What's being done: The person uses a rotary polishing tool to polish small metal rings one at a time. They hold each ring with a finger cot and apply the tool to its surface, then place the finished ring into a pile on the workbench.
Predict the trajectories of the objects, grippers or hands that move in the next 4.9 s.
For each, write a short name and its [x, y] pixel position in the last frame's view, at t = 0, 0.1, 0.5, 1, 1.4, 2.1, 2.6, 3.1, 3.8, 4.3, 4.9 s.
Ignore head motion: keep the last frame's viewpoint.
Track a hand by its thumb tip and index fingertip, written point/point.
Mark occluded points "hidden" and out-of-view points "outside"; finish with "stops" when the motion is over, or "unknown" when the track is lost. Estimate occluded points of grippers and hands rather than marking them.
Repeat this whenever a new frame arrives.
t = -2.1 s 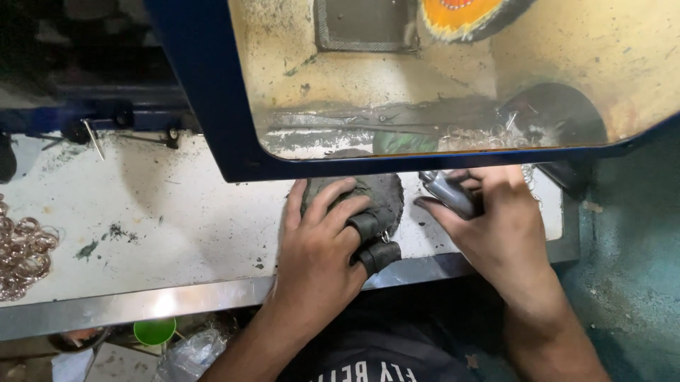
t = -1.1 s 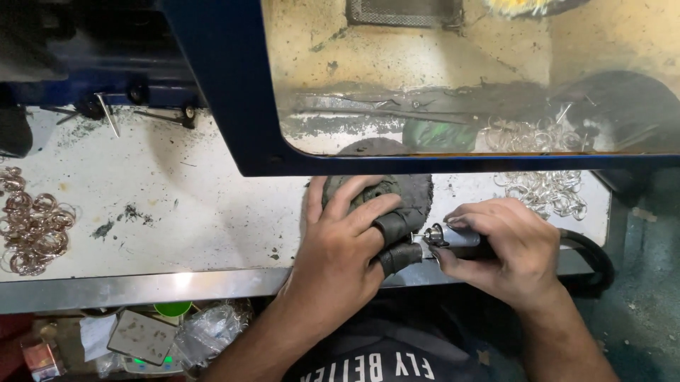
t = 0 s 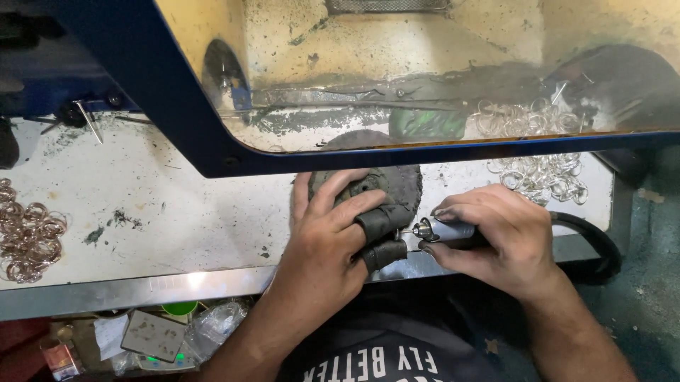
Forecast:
left hand: [402, 246]/[402, 217] [400, 246]/[403, 216] [402, 246]/[401, 220] [401, 247]/[397, 219] [405, 246]/[400, 217] [396, 242]/[397, 220] [399, 246]/[404, 217] [395, 244]/[389, 227] [392, 245]/[400, 219] [398, 249]/[397, 222] [379, 243]/[397, 219]

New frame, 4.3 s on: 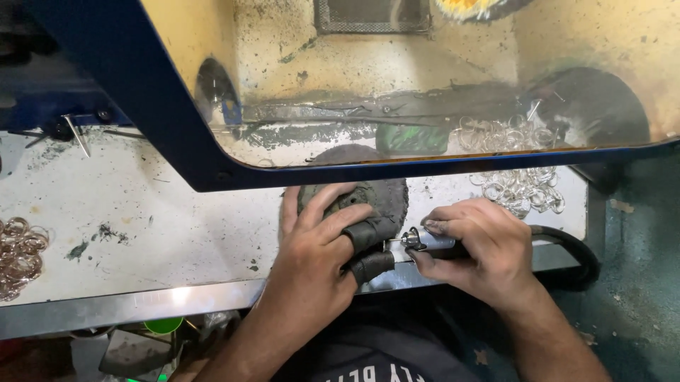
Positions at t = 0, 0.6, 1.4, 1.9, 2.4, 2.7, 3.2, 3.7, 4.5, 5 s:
rotary polishing handpiece: [439, 242] [444, 240] [435, 242] [439, 242] [438, 242] [437, 238] [436, 240] [437, 243] [466, 240] [483, 232]
left hand: [387, 259]/[386, 232] [368, 254]/[385, 230] [390, 259]/[391, 228] [385, 256]/[387, 231] [391, 259]/[387, 232] [387, 257]/[383, 235] [390, 258]/[388, 231] [382, 254]/[378, 239] [387, 263]/[368, 249] [390, 260]/[366, 241]
right hand: [409, 251]/[437, 225] [415, 250]/[441, 225] [408, 255]/[433, 225] [409, 255]/[434, 225] [409, 256]/[435, 225] [409, 252]/[434, 223] [407, 254]/[432, 225] [409, 255]/[432, 227] [436, 251]/[463, 225] [457, 228]/[487, 214]

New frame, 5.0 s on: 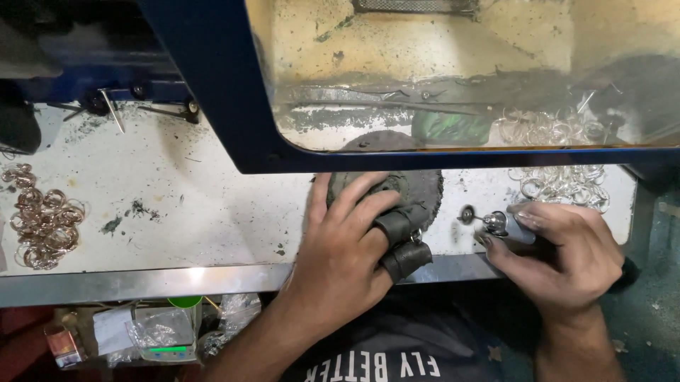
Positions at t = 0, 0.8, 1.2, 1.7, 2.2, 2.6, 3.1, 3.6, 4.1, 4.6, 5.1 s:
rotary polishing handpiece: [520, 230] [522, 231] [526, 235] [529, 237] [530, 239] [611, 242] [628, 242] [659, 229] [668, 243] [652, 230] [434, 239]
small silver ring: [416, 236] [324, 187] hidden hidden hidden [308, 138] stops
small silver ring: hidden hidden hidden hidden hidden hidden [581, 223] [609, 214] [620, 226] [608, 208] [418, 239]
left hand: [421, 254]/[396, 233] [329, 205]/[287, 171] [300, 183]/[274, 161] [275, 190]/[258, 182] [289, 196]/[265, 173] [317, 218]/[314, 189] [362, 267]/[360, 227] [359, 263]/[362, 224] [366, 265]/[363, 229] [343, 258]/[357, 226] [364, 264]/[351, 232]
right hand: [490, 224]/[525, 211] [497, 224]/[528, 218] [503, 226]/[533, 222] [498, 227]/[532, 221] [498, 231]/[531, 225] [589, 253]/[642, 227] [585, 224]/[619, 213] [617, 220]/[659, 197] [627, 228]/[648, 209] [612, 222]/[650, 203] [435, 232]/[420, 197]

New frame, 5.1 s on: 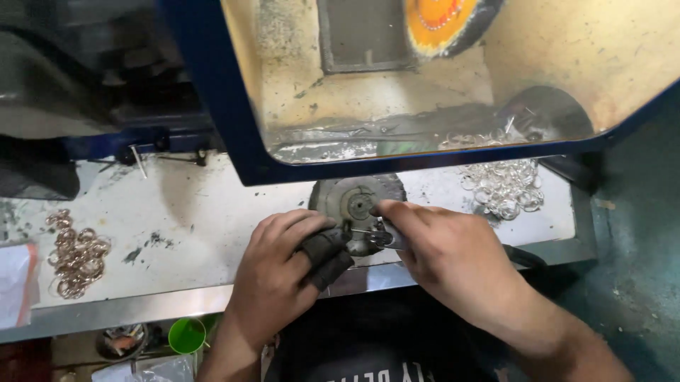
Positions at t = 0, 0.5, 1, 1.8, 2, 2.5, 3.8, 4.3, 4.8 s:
rotary polishing handpiece: [399, 238] [402, 219] [412, 218] [457, 198] [452, 186] [465, 194] [437, 237] [438, 233] [429, 230]
small silver ring: [387, 240] [376, 224] [385, 239] stops
left hand: [344, 263]/[332, 237] [345, 260]/[335, 233] [356, 264]/[343, 232] [402, 254]/[376, 232] [399, 255]/[376, 233] [399, 254]/[370, 239] [397, 245]/[389, 224] [381, 248]/[371, 240] [366, 253]/[365, 243]
right hand: [400, 233]/[383, 205] [388, 231]/[383, 191] [391, 236]/[394, 188] [438, 204]/[460, 180] [436, 190]/[467, 180] [451, 200]/[462, 174] [415, 245]/[425, 219] [416, 247]/[432, 219] [409, 245]/[425, 219]

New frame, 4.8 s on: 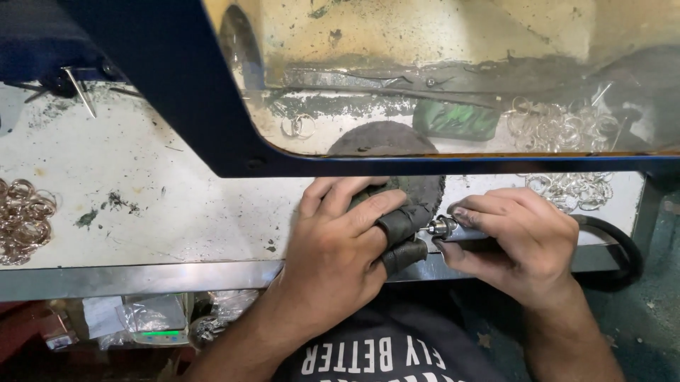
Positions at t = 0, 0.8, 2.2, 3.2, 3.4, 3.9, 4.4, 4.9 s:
left hand: [383, 248]/[384, 238] [419, 241]/[408, 224] [418, 242]/[411, 226] [403, 241]/[413, 225] [417, 244]/[406, 229] [412, 241]/[396, 235] [411, 238]/[405, 228] [397, 239]/[402, 228]

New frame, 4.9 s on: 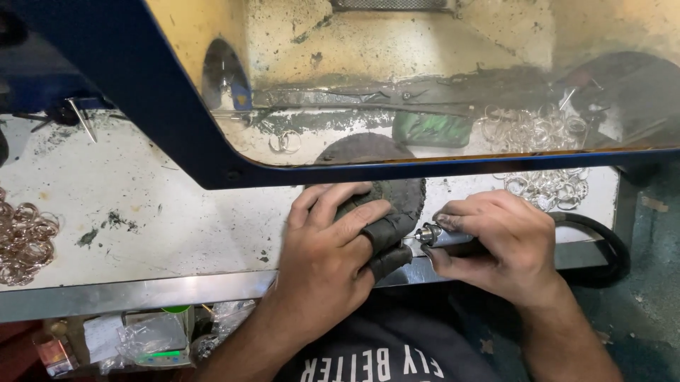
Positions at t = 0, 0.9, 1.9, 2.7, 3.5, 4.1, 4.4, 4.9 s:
rotary polishing handpiece: [454, 237] [457, 237] [451, 240] [451, 235] [449, 234] [497, 226] [499, 230] [498, 235]
small silver ring: [403, 242] [402, 245] [401, 247] [397, 243] [396, 242] [398, 233] [339, 225] hidden
left hand: [382, 243]/[384, 233] [408, 253]/[382, 241] [400, 254]/[371, 251] [400, 252]/[377, 239] [381, 250]/[369, 240] [383, 254]/[364, 240] [358, 247]/[318, 205] [253, 188]/[260, 155]
right hand: [426, 243]/[445, 220] [426, 244]/[451, 220] [421, 249]/[442, 224] [421, 246]/[440, 220] [421, 246]/[439, 218] [472, 218]/[502, 210] [478, 221]/[505, 211] [475, 230]/[503, 218]

